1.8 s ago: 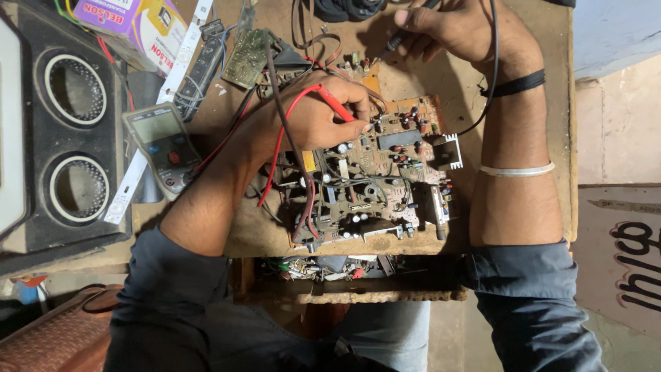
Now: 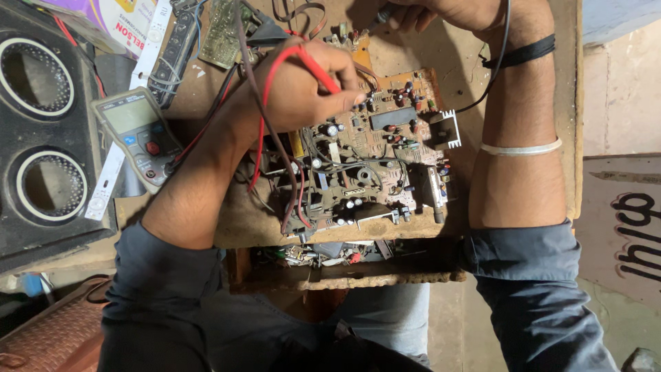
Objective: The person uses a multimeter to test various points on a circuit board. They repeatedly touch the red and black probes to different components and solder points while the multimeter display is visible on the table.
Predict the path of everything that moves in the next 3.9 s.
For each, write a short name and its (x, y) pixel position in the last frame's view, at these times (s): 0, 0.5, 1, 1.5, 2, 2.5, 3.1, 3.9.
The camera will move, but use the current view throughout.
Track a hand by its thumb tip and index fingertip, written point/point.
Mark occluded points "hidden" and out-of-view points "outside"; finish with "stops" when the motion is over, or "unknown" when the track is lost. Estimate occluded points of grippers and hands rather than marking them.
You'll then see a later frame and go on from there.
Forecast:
red multimeter probe: (319, 71) (313, 53) (317, 52) (316, 52) (319, 53) (306, 59) (318, 75) (317, 76)
black multimeter probe: hidden hidden (384, 13) (384, 11) (399, 11) (399, 28) (388, 35) (391, 34)
left hand: (360, 97)/(346, 95) (331, 51)/(340, 32) (332, 55)/(343, 36) (335, 51)/(344, 36) (334, 57)/(339, 46) (339, 82)/(338, 71) (340, 95)/(345, 79) (339, 95)/(344, 80)

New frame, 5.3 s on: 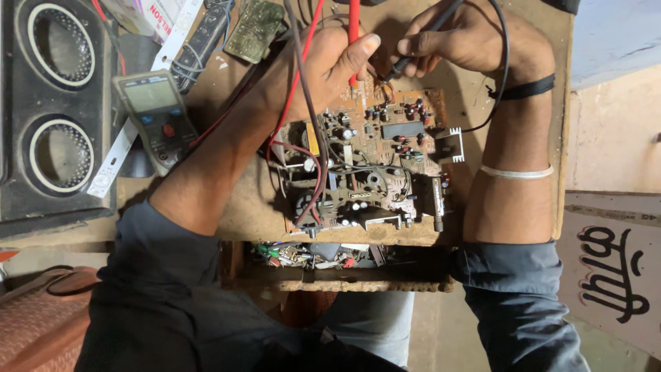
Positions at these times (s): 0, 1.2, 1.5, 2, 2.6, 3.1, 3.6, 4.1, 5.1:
red multimeter probe: (354, 33) (358, 41) (363, 44) (364, 45) stops
black multimeter probe: (416, 48) (411, 47) (417, 42) (421, 39) (419, 37) (419, 34) (414, 41) (421, 35) (415, 49)
left hand: (372, 42)/(356, 61) (377, 60)/(360, 79) (379, 69)/(364, 79) (380, 77)/(367, 76) (378, 79)/(365, 78) (379, 78)/(357, 80) (379, 79)/(360, 80) (381, 77)/(362, 80) (378, 82)/(363, 79)

